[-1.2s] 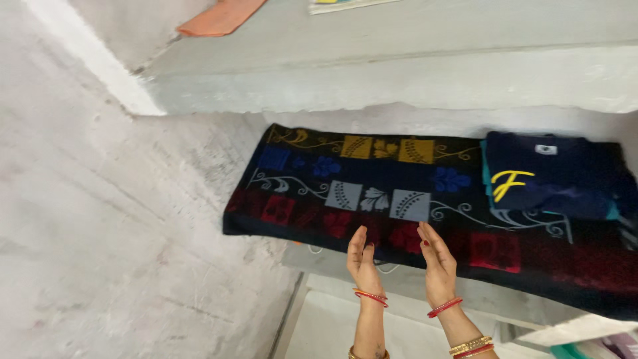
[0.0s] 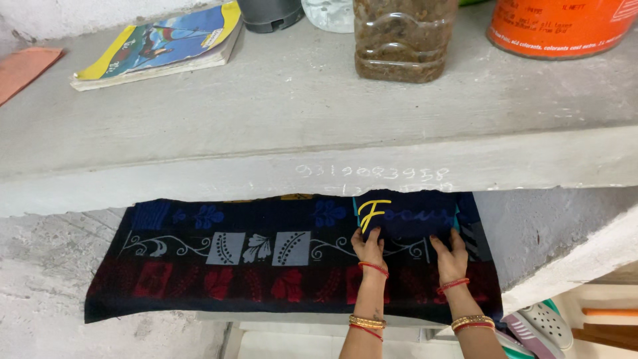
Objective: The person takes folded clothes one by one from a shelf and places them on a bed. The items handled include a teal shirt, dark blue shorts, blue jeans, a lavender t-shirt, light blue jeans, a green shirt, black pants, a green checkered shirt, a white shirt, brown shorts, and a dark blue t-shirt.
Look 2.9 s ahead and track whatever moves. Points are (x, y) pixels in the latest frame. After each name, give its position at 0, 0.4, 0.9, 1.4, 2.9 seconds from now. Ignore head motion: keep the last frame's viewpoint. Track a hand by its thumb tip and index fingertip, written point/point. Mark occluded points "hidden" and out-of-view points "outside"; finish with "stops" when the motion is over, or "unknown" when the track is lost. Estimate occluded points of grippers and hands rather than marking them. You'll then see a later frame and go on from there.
folded dark blue Focus t-shirt: (407, 206) (408, 212) (414, 231) (404, 252) outside
left hand: (377, 229)/(362, 226) (375, 229)/(363, 236) (369, 253)/(371, 239) (342, 244)/(364, 230) outside
right hand: (434, 237)/(451, 227) (440, 229)/(454, 227) (462, 252)/(454, 233) (470, 239)/(443, 229) (141, 256)/(117, 265)

